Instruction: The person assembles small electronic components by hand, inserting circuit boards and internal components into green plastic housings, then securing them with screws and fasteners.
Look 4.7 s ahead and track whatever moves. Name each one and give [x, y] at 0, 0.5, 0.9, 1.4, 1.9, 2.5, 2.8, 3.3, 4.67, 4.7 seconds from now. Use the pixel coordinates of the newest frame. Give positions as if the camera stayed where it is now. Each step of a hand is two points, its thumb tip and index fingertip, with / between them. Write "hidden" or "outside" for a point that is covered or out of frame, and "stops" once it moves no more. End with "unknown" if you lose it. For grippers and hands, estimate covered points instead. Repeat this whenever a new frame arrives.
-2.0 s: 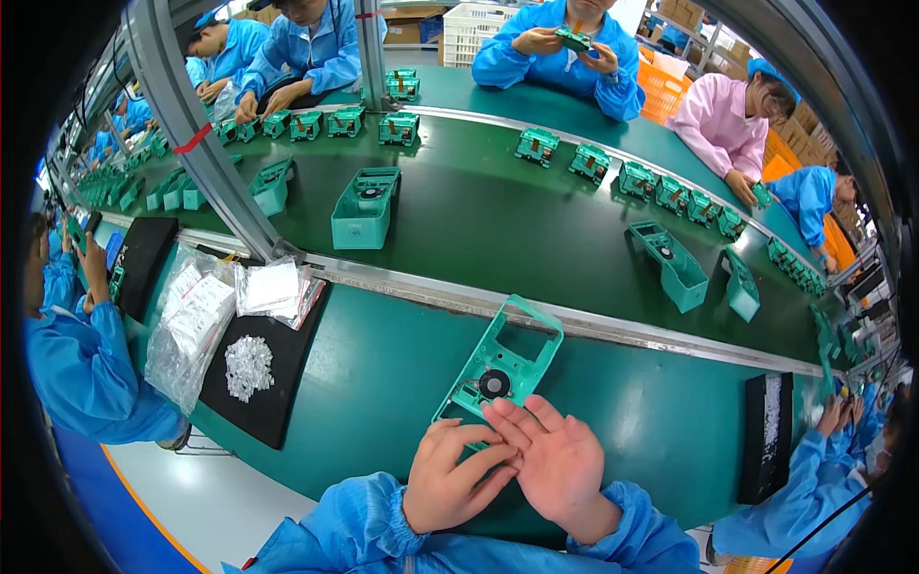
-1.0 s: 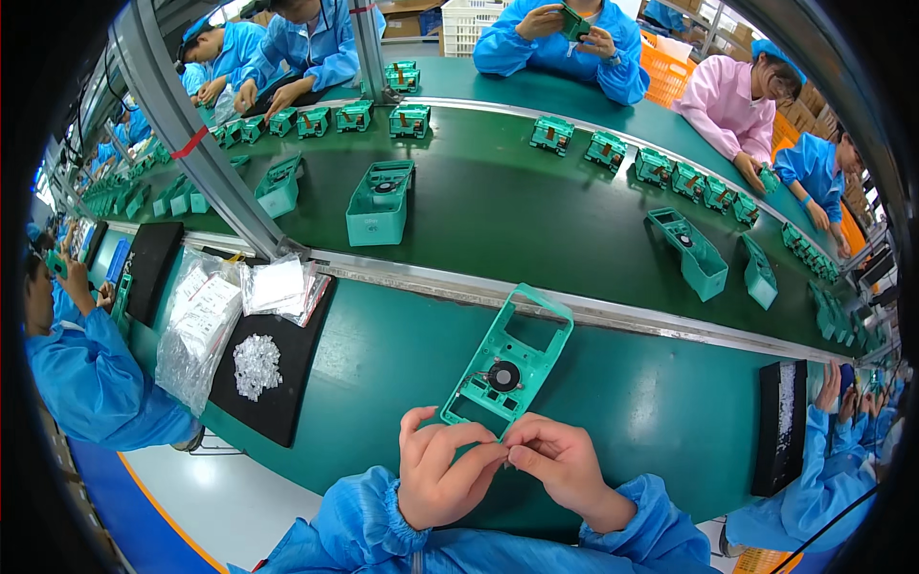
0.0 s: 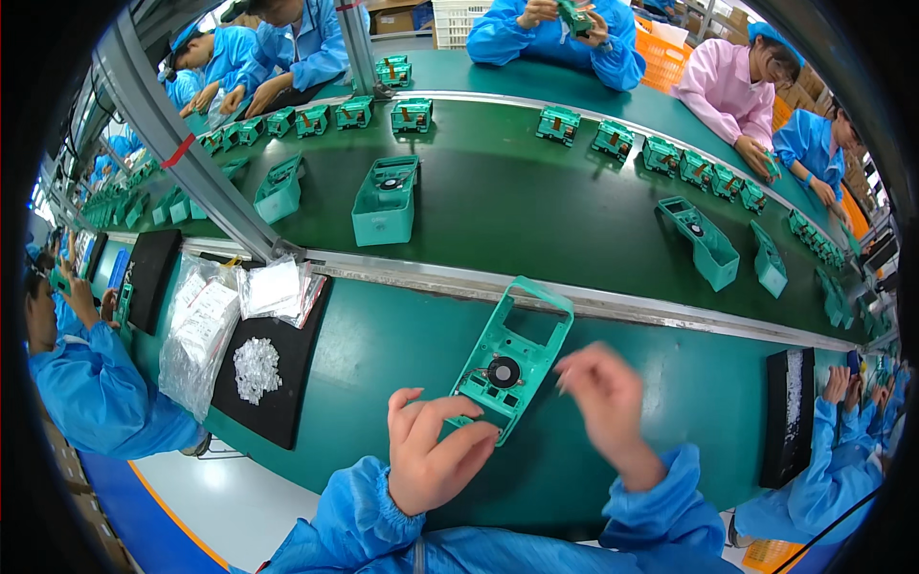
green plastic housing with speaker: [510, 359] [521, 347] [526, 346] [520, 346] [518, 343] [515, 338] [509, 338] [564, 258] [634, 211] [634, 211]
green plastic housing with speaker: [386, 201] [386, 201] [386, 201] [386, 201] [386, 201] [386, 201] [386, 201] [386, 201] [513, 393] [515, 372]
left hand: [481, 437]/[487, 432] [497, 412]/[501, 408] [496, 409]/[500, 404] [487, 404]/[491, 396] [490, 397]/[492, 390] [498, 392]/[499, 385] [501, 389]/[504, 378] [428, 355]/[423, 349] [265, 356]/[259, 351] [264, 355]/[258, 351]
right hand: [565, 370]/[562, 370] [549, 310]/[552, 295] [545, 310]/[546, 297] [540, 308]/[542, 296] [539, 305]/[539, 296] [542, 302]/[540, 291] [546, 293]/[543, 273] [613, 248]/[609, 240] [497, 341]/[474, 347] [492, 343]/[465, 347]

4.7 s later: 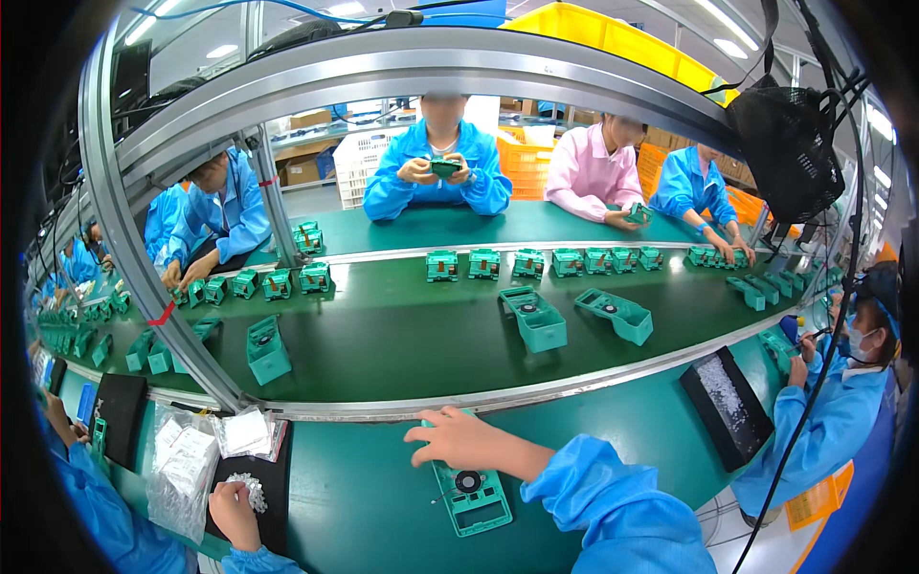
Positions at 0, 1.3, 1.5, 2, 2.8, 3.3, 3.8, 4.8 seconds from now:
green plastic housing with speaker: [471, 491] [471, 491] [471, 491] [485, 467] [484, 463] [467, 352] [480, 335] [480, 335]
left hand: [246, 494]/[240, 490] [496, 527]/[502, 523] [488, 516]/[492, 506] [518, 544]/[533, 517] [516, 543]/[527, 514] [487, 525]/[497, 499] [498, 536]/[508, 511] [244, 523]/[225, 509]
right hand: [444, 457]/[421, 465] [500, 529]/[502, 522] [496, 499]/[496, 493] [488, 457]/[493, 452] [453, 441]/[429, 450] [498, 352]/[496, 349] [341, 346]/[358, 336] [499, 336]/[507, 322]

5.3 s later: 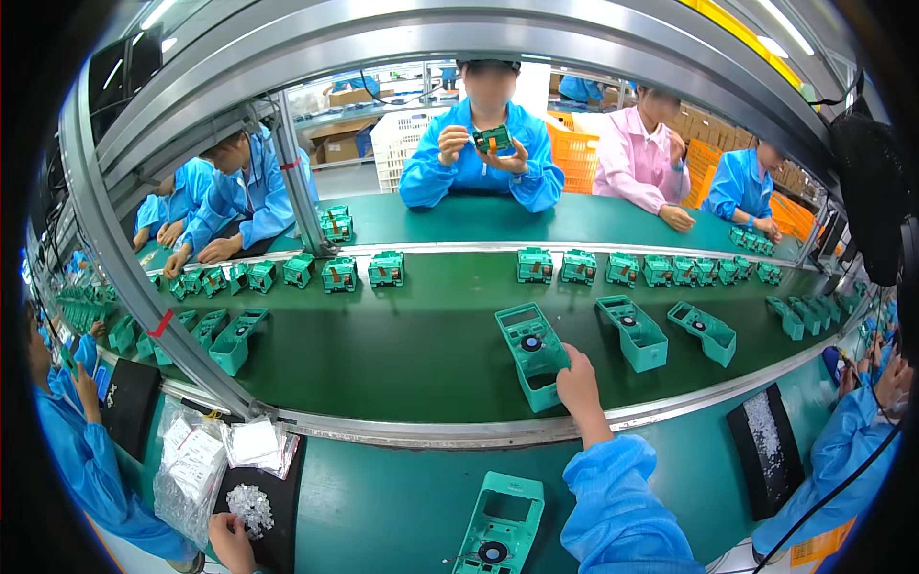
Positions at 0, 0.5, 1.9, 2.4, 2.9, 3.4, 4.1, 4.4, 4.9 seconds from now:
green plastic housing with speaker: [534, 354] [552, 349] [586, 347] stops
green plastic housing with speaker: [498, 534] [498, 534] [498, 534] [498, 534] [508, 534] [507, 533] [506, 531] [493, 533] [498, 351]
left hand: [236, 524]/[231, 523] [230, 510]/[230, 512] [409, 495]/[417, 497] [420, 495]/[429, 496] outside outside/[509, 573] outside/[508, 572] outside/[500, 568] [352, 541]/[348, 533]
right hand: [567, 371]/[562, 344] [582, 354]/[587, 330] [419, 499]/[420, 492] [433, 498]/[431, 491] [526, 521]/[534, 518] [529, 519]/[535, 518] [528, 514]/[534, 506] [496, 499]/[481, 495] [519, 357]/[524, 359]

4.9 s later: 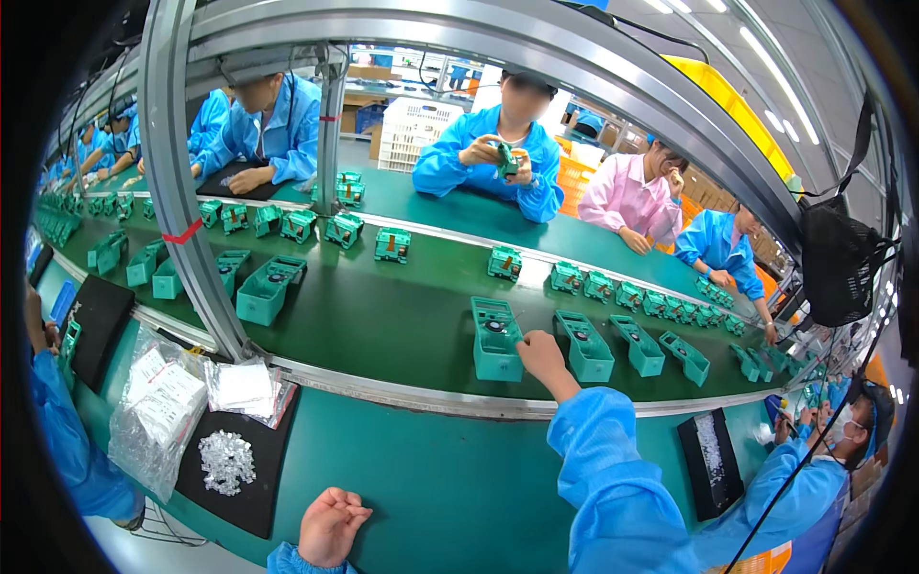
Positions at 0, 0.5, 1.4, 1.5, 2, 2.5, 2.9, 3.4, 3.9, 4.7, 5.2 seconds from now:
green plastic housing with speaker: [270, 288] [270, 288] [270, 288] [270, 288] [270, 288] [401, 365] [461, 523] [467, 510] [468, 508] [473, 502] [445, 458]
left hand: [342, 508]/[340, 499] [389, 500]/[398, 471] [389, 498]/[392, 503] [395, 502]/[396, 507] [319, 326]/[305, 313] [343, 371]/[348, 361] [468, 525]/[484, 513] outside/[524, 554] outside/[522, 551] outside/[515, 553] [459, 538]/[481, 519]
right hand: [515, 348]/[517, 351] [404, 510]/[401, 502] [410, 505]/[411, 493] [404, 512]/[405, 502] [487, 472]/[490, 469] [519, 470]/[526, 467] [507, 490]/[511, 485] [487, 506]/[495, 505] [488, 504]/[494, 503] [552, 468]/[553, 458] [699, 468]/[709, 462]

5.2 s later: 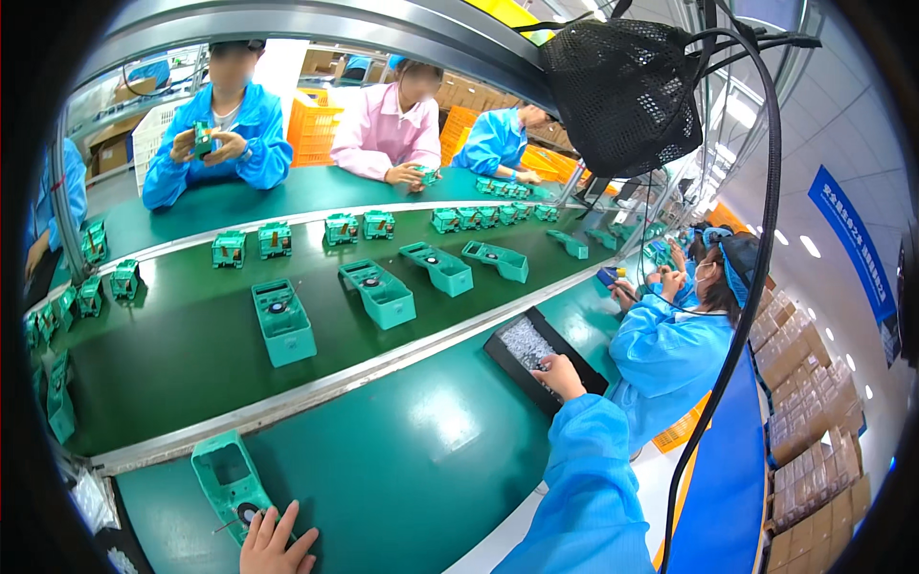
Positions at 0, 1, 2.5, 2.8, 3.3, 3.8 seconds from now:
left hand: [308, 558]/[311, 533] [279, 560]/[282, 539] [255, 561]/[239, 557] [267, 566]/[248, 562] stops
right hand: [531, 375]/[540, 364] [541, 369]/[550, 369] [257, 558]/[251, 554] [265, 564]/[256, 561] stops

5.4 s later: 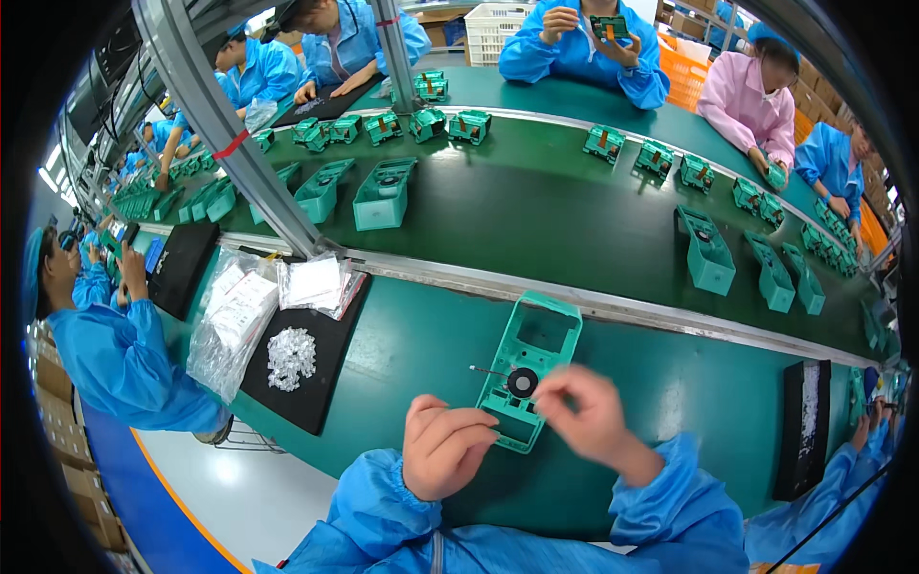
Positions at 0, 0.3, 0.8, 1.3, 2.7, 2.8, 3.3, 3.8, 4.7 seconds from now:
green plastic housing with speaker: [528, 370] [528, 365] [520, 364] [515, 361] [515, 360] [516, 359] [516, 359] [511, 357] [538, 341]
small clear plastic part: [534, 402] hidden hidden hidden hidden hidden hidden hidden [547, 342]
left hand: [489, 435]/[494, 435] [519, 414]/[532, 409] [516, 417]/[526, 411] [510, 412]/[521, 407] [503, 435]/[526, 409] [501, 434]/[526, 409] [500, 433]/[526, 410] [496, 431]/[522, 406] [553, 412]/[558, 386]
right hand: [533, 406]/[534, 406] [567, 296]/[573, 295] [550, 307]/[555, 306] [546, 307]/[551, 305] [547, 302]/[552, 302] [547, 302]/[552, 302] [546, 301]/[551, 302] [541, 299]/[546, 300] [553, 338]/[551, 337]

